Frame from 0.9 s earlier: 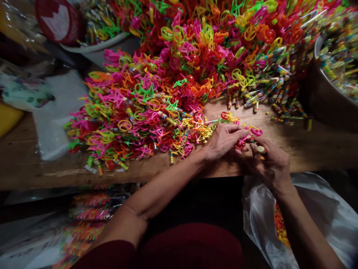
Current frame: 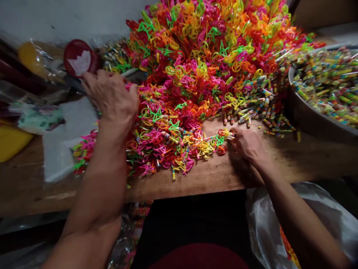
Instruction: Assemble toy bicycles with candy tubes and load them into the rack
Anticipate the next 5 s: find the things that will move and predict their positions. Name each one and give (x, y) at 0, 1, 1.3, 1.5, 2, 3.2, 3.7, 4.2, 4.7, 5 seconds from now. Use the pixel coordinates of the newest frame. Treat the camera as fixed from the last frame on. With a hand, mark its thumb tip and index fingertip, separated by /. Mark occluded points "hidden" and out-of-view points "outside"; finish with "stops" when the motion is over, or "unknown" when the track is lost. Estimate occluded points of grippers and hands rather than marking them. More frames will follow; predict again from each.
yellow-orange toy bicycle with a pink wheel: (229, 135) (233, 132) (237, 139) (240, 139) (240, 141) (246, 146) (244, 150) (160, 95) (135, 90) hidden
candy tube: hidden (246, 142) (245, 144) (248, 145) (249, 147) (248, 148) (246, 152) (172, 108) (152, 106) (152, 104)
left hand: (153, 82)/(145, 79) (232, 131)/(233, 134) (238, 136)/(236, 141) (242, 137)/(241, 141) (241, 138)/(240, 141) (252, 141)/(246, 147) (248, 144)/(245, 150) (168, 92)/(164, 86) (142, 84)/(134, 68) (220, 104)/(221, 102)
right hand: (232, 139)/(231, 135) (241, 146)/(237, 141) (241, 147)/(235, 143) (243, 146)/(237, 140) (245, 147)/(241, 142) (249, 156)/(245, 147) (249, 160)/(244, 149) (250, 139)/(244, 136) (227, 121)/(231, 122) (238, 127)/(236, 124)

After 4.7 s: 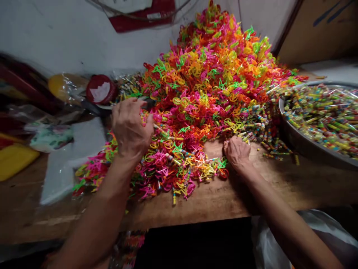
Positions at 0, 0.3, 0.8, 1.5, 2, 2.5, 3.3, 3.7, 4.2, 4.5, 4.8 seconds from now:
yellow toy bicycle: (234, 127) (234, 127) (230, 126) (233, 160) (240, 169) (239, 173) (242, 173) (245, 173) (244, 172) (247, 175) (246, 177)
candy tube: hidden hidden hidden (248, 150) (258, 166) (257, 177) (257, 177) (258, 178) (255, 179) (256, 180) (255, 181)
candy tube: hidden hidden (252, 156) (240, 170) stops
left hand: (154, 114)/(148, 102) (221, 129)/(222, 128) (225, 123)/(229, 123) (236, 158)/(233, 160) (247, 170)/(241, 169) (245, 174)/(241, 174) (250, 172)/(244, 175) (252, 170)/(245, 177) (251, 169)/(245, 176) (249, 172)/(247, 176) (256, 174)/(246, 179)
right hand: (228, 142)/(232, 143) (238, 148)/(237, 145) (255, 162)/(257, 159) (247, 152)/(251, 154) (250, 168)/(250, 166) (248, 175)/(248, 172) (250, 179)/(248, 172) (252, 180)/(250, 173) (250, 180)/(247, 173) (252, 181)/(249, 176) (250, 184)/(247, 180)

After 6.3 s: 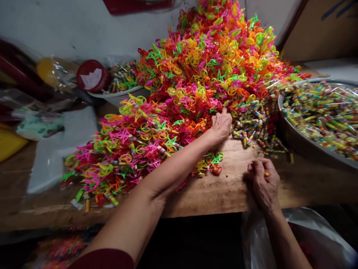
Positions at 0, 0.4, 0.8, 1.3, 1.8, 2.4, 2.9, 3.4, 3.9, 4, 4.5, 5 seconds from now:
pink toy bicycle with red and yellow wheels: (226, 109) (217, 119) (221, 143) (239, 148) (237, 155) (234, 155) (239, 154) (239, 167) (239, 177) (240, 180) (230, 177) hidden
candy tube: (251, 166) (252, 165) (252, 164) (249, 159) (249, 163) (248, 162) (255, 159) (250, 169) (249, 179) (251, 182) (237, 178) hidden
left hand: (229, 126)/(227, 122) (220, 119)/(220, 117) (222, 143)/(227, 136) (236, 149)/(240, 151) (231, 152)/(235, 156) (240, 158)/(236, 159) (245, 158)/(238, 160) (246, 173)/(240, 172) (244, 186)/(239, 186) (244, 187)/(239, 187) (234, 184)/(226, 186) (214, 135)/(208, 136)
right hand: (254, 159)/(252, 164) (257, 160)/(247, 161) (256, 156)/(255, 161) (244, 151)/(244, 158) (240, 156)/(238, 159) (241, 154)/(239, 157) (255, 158)/(256, 158) (251, 168)/(246, 165) (251, 178)/(245, 177) (252, 181)/(246, 179) (241, 175)/(239, 163) (244, 160)/(244, 167)

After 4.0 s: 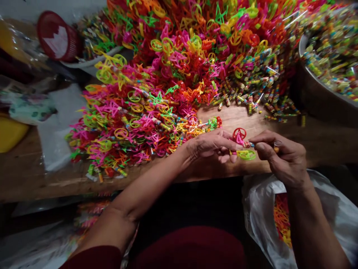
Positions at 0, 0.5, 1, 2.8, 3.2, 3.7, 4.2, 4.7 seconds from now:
pink toy bicycle with red and yellow wheels: (243, 145) (231, 142) hidden hidden hidden hidden hidden hidden
candy tube: (255, 146) (239, 142) hidden hidden hidden hidden hidden hidden
orange toy bicycle with red and green wheels: hidden hidden hidden (251, 120) (244, 126) (232, 126) (236, 132) (231, 134)
candy tube: hidden hidden hidden hidden hidden hidden (269, 128) (259, 138)
left hand: (247, 151)/(241, 152) (236, 149)/(227, 152) (213, 100)/(207, 102) (245, 118)/(242, 115) (244, 115)/(236, 103) (237, 117)/(240, 123) (244, 133)/(239, 133) (231, 129)/(237, 133)
right hand: (256, 145)/(249, 143) (244, 141)/(243, 128) (248, 126)/(248, 134) (269, 122)/(263, 118) (249, 128)/(248, 136) (230, 139)/(227, 131) (264, 126)/(262, 123) (266, 139)/(260, 134)

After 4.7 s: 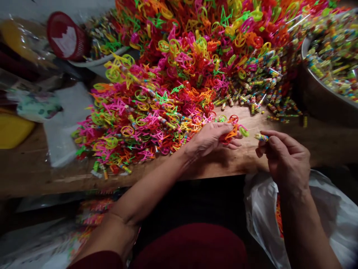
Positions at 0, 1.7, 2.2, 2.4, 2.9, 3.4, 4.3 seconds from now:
orange toy bicycle with red and green wheels: (235, 133) (236, 147) (236, 155) (237, 155) (222, 189) (260, 211) (263, 225)
candy tube: (263, 137) (242, 151) hidden hidden hidden (264, 219) (264, 233)
left hand: (235, 128)/(241, 133) (241, 139)/(239, 145) unknown
right hand: (269, 138)/(264, 134) (247, 164)/(248, 153) (238, 157)/(247, 134) unknown

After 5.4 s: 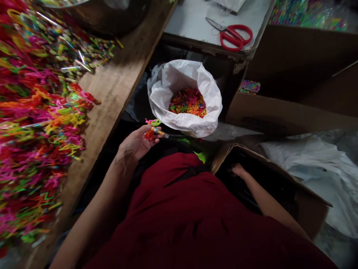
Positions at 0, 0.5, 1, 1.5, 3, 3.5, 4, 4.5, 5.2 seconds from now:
orange toy bicycle with red and green wheels: (152, 130) (137, 131) outside outside outside outside (5, 222) (65, 169) (48, 188)
candy tube: (161, 134) (148, 135) outside outside outside (2, 232) (7, 228) (26, 213) (50, 195)
black plastic rack: hidden (223, 129) outside outside (8, 245) (18, 237) (15, 242) (58, 196) (46, 180)
left hand: (152, 127)/(157, 125) (135, 128)/(139, 125) outside outside outside/(7, 247) outside outside (56, 219)/(52, 218) (58, 202)/(60, 199)
right hand: (225, 169)/(226, 168) (227, 116)/(223, 116) (36, 209)/outside outside outside outside (11, 230)/(22, 224) (73, 174)/(72, 176) (54, 201)/(56, 197)

